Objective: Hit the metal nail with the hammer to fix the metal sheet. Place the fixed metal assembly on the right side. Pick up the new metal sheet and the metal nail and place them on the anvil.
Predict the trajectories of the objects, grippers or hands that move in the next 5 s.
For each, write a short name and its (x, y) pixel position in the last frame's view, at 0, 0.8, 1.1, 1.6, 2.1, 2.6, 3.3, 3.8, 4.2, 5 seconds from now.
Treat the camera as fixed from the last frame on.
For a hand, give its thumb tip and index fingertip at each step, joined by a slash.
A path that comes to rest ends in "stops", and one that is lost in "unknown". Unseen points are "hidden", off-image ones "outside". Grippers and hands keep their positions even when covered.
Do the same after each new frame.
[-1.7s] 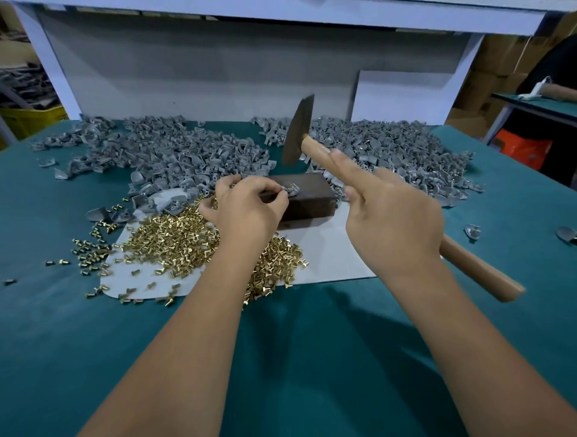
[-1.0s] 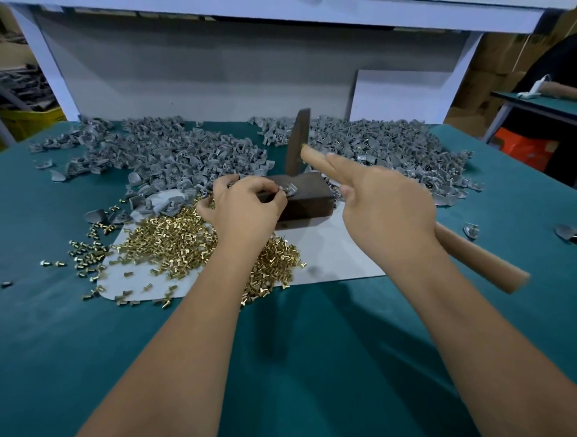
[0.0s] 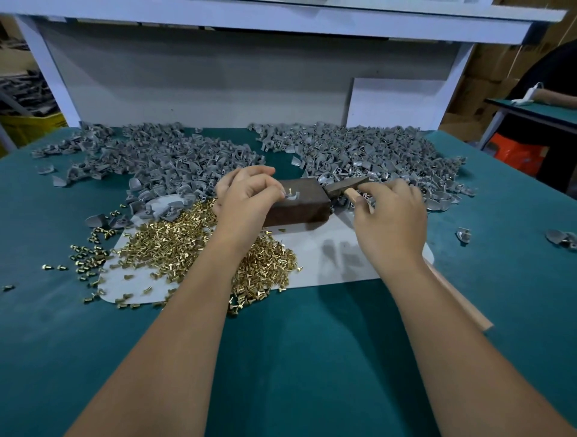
small grey metal sheet: hidden hidden hidden hidden hidden (254, 177) (279, 195) (287, 190) (292, 191) (279, 195)
left hand: (283, 191)/(292, 195) (245, 181)/(259, 175) (214, 188)/(231, 175) (190, 220)/(207, 199) (202, 194)/(214, 189) (246, 182)/(248, 169) (264, 172)/(267, 169) (287, 186)/(286, 172) (285, 181)/(284, 177) (269, 174)/(266, 183)
right hand: (363, 195)/(360, 186) (327, 170)/(346, 146) (287, 199)/(288, 176) (229, 248)/(230, 212) (230, 248)/(227, 249) (277, 206)/(259, 196) (303, 190)/(295, 170) (289, 187)/(297, 164) (302, 181)/(297, 168) (298, 185)/(296, 181)

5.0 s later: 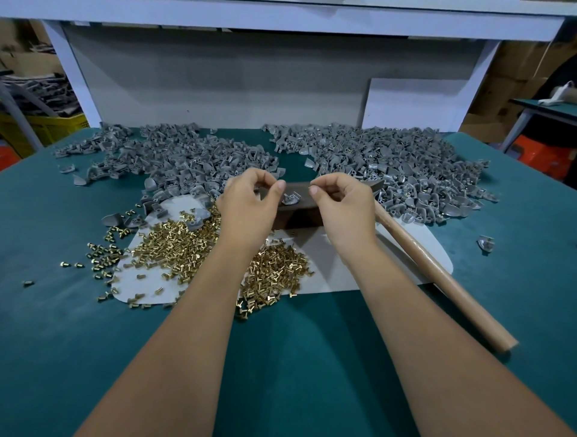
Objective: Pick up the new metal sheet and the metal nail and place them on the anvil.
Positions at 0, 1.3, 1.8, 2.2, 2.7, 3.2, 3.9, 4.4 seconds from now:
left hand: (282, 177)/(278, 186) (288, 193)/(290, 192) stops
right hand: (311, 188)/(309, 185) (295, 188)/(291, 191) (295, 188)/(296, 183) (296, 189)/(294, 194) (298, 185)/(293, 187) (294, 188)/(295, 195) (294, 187)/(295, 189) (296, 187)/(294, 195)

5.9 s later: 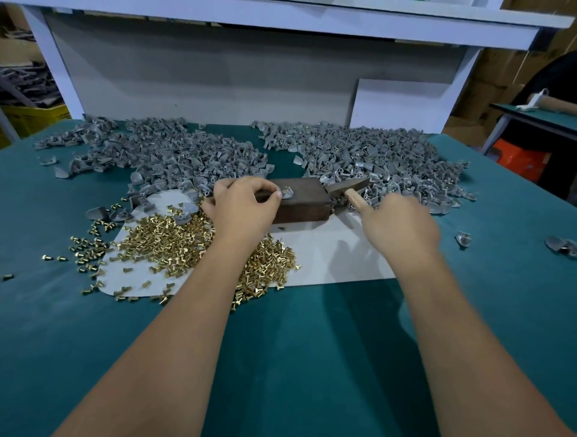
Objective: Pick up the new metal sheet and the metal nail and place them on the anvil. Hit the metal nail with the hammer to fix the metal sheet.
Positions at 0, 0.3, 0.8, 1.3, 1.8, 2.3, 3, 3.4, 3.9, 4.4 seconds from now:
wooden-handled hammer: (408, 247) (406, 238) (392, 216) (391, 217) (378, 216) (381, 222) (377, 209) (389, 209) (381, 230) (387, 215)
right hand: (372, 205)/(380, 220) (383, 220)/(389, 215) (347, 184)/(343, 151) (344, 197)/(337, 168) (344, 202)/(332, 168) (346, 207)/(332, 171) (344, 184)/(350, 187) (346, 174)/(338, 135) (336, 195)/(322, 160) (336, 184)/(321, 152)

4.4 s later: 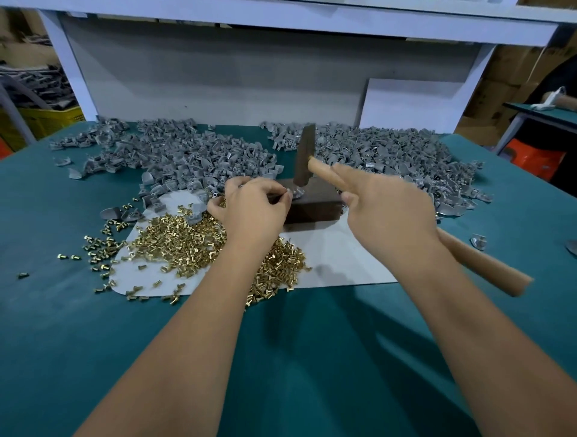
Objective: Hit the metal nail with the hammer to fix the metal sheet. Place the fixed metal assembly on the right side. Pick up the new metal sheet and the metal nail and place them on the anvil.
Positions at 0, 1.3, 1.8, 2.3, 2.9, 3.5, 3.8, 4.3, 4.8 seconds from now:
wooden-handled hammer: (401, 216) (404, 254) stops
small grey metal sheet: (298, 192) (312, 191) hidden hidden hidden hidden hidden hidden hidden
small grey metal sheet: hidden hidden hidden hidden hidden (269, 175) (291, 191) stops
left hand: (288, 189)/(287, 192) (309, 189)/(310, 186) (300, 191)/(305, 196) (240, 178)/(251, 170) (197, 203)/(209, 186) (270, 185)/(271, 168) (291, 197)/(293, 185) (278, 187)/(279, 169) (285, 193)/(283, 170)
right hand: (347, 185)/(333, 153) (343, 191)/(342, 176) (363, 169)/(366, 160) (301, 190)/(294, 172) (246, 251)/(239, 248) (274, 214)/(259, 203) (303, 196)/(301, 172) (310, 193)/(314, 170) (294, 184)/(294, 156)

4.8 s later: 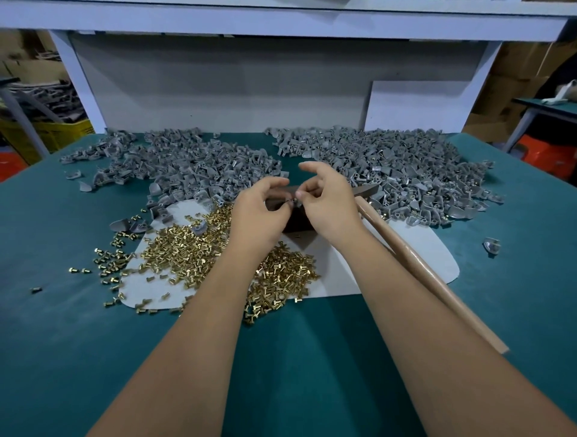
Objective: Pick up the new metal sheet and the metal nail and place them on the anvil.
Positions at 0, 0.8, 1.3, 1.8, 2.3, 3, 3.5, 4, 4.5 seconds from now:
left hand: (290, 201)/(288, 177) (291, 202)/(284, 179) (291, 205)/(284, 185) (292, 202)/(290, 184) (294, 198)/(296, 197) stops
right hand: (300, 192)/(299, 163) (295, 193)/(294, 165) (299, 197)/(293, 177) (316, 184)/(306, 175) (305, 196)/(298, 195) (300, 193)/(297, 198) stops

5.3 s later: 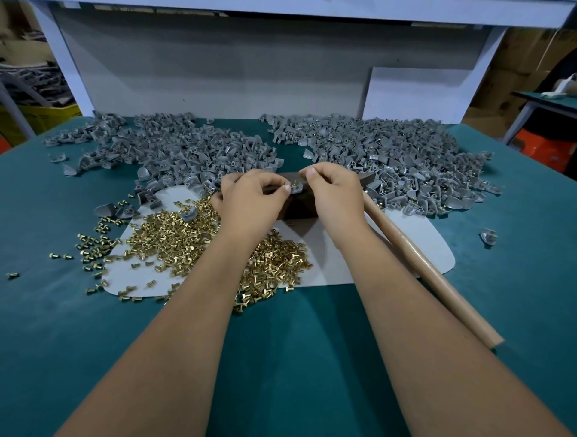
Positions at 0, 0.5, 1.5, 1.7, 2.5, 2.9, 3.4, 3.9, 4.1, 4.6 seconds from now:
wooden-handled hammer: (411, 250) (411, 250) (411, 250) (411, 250) (411, 250) (411, 250) (411, 250) (413, 244) (427, 224) (405, 213)
right hand: (311, 169)/(298, 173) (297, 177)/(294, 183) (300, 178)/(295, 185) (305, 171)/(297, 185) (296, 178)/(294, 184) (297, 181)/(295, 187) (334, 169)/(329, 162) (374, 217)/(382, 218) (391, 194)/(402, 191) (350, 179)/(340, 147)

